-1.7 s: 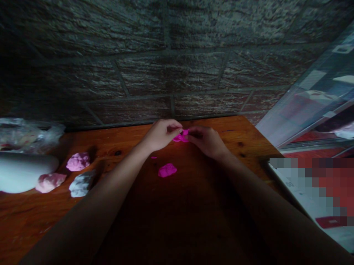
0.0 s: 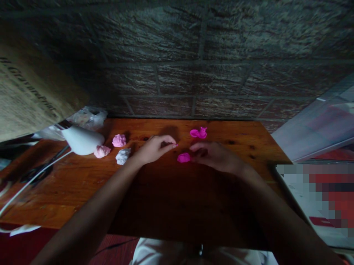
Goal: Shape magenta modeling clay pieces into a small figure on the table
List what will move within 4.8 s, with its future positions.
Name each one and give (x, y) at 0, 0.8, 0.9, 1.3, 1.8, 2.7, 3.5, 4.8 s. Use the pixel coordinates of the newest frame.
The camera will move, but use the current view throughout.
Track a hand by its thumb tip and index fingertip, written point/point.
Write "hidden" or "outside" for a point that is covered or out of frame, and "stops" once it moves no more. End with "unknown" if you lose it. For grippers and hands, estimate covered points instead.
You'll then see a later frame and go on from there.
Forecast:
magenta clay lump: (184, 158) (183, 170) (183, 170) (180, 166) (185, 157) (185, 180) stops
left hand: (176, 145)/(176, 147) (186, 178)/(186, 168) (185, 175)/(185, 171) (185, 165)/(185, 165) (187, 159)/(189, 154) (185, 159)/(184, 153) (191, 140)/(195, 131) (196, 135)/(196, 134)
right hand: (190, 158)/(188, 158) (191, 170)/(187, 173) (190, 169)/(187, 173) (191, 168)/(188, 168) (193, 153)/(191, 155) (201, 150)/(198, 150) (196, 148)/(193, 155) (203, 134)/(201, 133)

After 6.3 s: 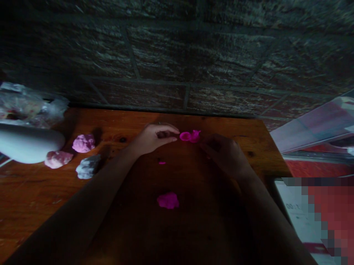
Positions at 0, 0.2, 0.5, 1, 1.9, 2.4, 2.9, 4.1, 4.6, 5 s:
small magenta clay piece: hidden hidden hidden hidden hidden (188, 152) (174, 160) (172, 155) (172, 158) (172, 159)
left hand: (178, 139)/(179, 134) (180, 140)/(182, 141) (181, 139)/(183, 139) (181, 139)/(184, 139) (182, 140)/(184, 138) (175, 138)/(175, 139) (159, 166)/(162, 167) (167, 156)/(168, 155) (168, 165)/(170, 159) (169, 162)/(174, 157)
right hand: (202, 145)/(201, 146) (195, 149)/(193, 149) (195, 149)/(192, 149) (192, 147)/(190, 146) (193, 148)/(190, 146) (187, 155)/(184, 154) (170, 164)/(167, 157) (174, 161)/(168, 160) (174, 160)/(170, 163) (169, 162)/(168, 165)

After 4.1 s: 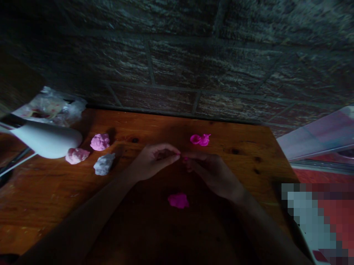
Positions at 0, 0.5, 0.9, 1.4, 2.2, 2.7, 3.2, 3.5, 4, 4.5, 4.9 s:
left hand: (178, 157)/(179, 156) (178, 166)/(180, 160) (180, 163)/(185, 158) (179, 161)/(184, 160) (179, 159)/(184, 160) (178, 159)/(185, 160) (180, 160)/(186, 158) (179, 157)/(183, 158) (181, 156)/(181, 159) (180, 157)/(184, 157) (182, 157)/(180, 154)
right hand: (186, 162)/(179, 161) (185, 161)/(181, 164) (183, 162)/(180, 166) (183, 163)/(181, 166) (185, 160)/(182, 166) (184, 160)/(182, 167) (184, 159)/(182, 167) (185, 158)/(181, 165) (185, 157)/(182, 159) (185, 156)/(183, 156) (185, 159)/(184, 152)

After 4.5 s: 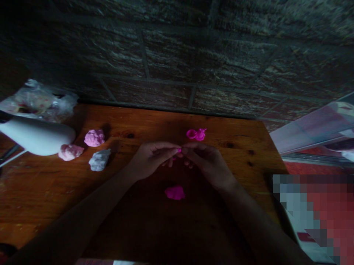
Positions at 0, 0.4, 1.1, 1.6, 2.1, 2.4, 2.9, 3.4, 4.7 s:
small magenta clay piece: (180, 150) (179, 152) (179, 150) (189, 148) (186, 151) (187, 152) (182, 159) (183, 158) (186, 151)
left hand: (177, 151)/(181, 151) (178, 151)/(176, 148) (177, 150)/(173, 148) (173, 147)/(171, 149) (171, 149)/(172, 151) stops
right hand: (181, 150)/(179, 150) (181, 153)/(180, 147) (180, 155)/(176, 152) (187, 146)/(185, 153) (184, 150)/(183, 156) (185, 151)/(183, 154) (180, 161)/(182, 158) (181, 158)/(182, 159) (184, 153)/(181, 155)

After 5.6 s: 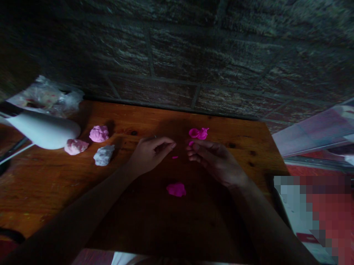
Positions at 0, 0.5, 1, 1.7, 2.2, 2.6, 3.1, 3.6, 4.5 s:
tiny magenta clay strip: (175, 157) (175, 157) (175, 157) (176, 157) (180, 148) (179, 151) (183, 149) (183, 149) hidden
small magenta clay piece: (191, 144) (190, 147) (189, 148) (190, 146) (190, 146) (188, 147) (187, 147) (186, 147) (184, 148)
left hand: (173, 145)/(174, 147) (173, 145)/(175, 147) (173, 145)/(174, 147) (177, 159)/(177, 158) (180, 150)/(182, 150) (178, 148)/(181, 149) (181, 151)/(184, 148) stops
right hand: (194, 148)/(188, 144) (190, 147)/(186, 151) (189, 147)/(187, 151) (192, 145)/(188, 146) (188, 150)/(185, 147) (187, 150)/(183, 148) stops

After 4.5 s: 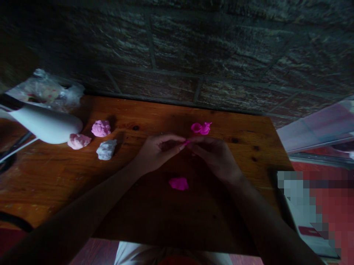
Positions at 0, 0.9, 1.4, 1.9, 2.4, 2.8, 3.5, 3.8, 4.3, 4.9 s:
right hand: (187, 145)/(185, 143) (185, 147)/(183, 146) (186, 148)/(185, 147) (190, 152)/(188, 142) (185, 150)/(185, 147) (188, 152)/(185, 147) (187, 151)/(186, 147) (187, 153)/(185, 145) (187, 152)/(184, 146) (186, 149)/(186, 145)

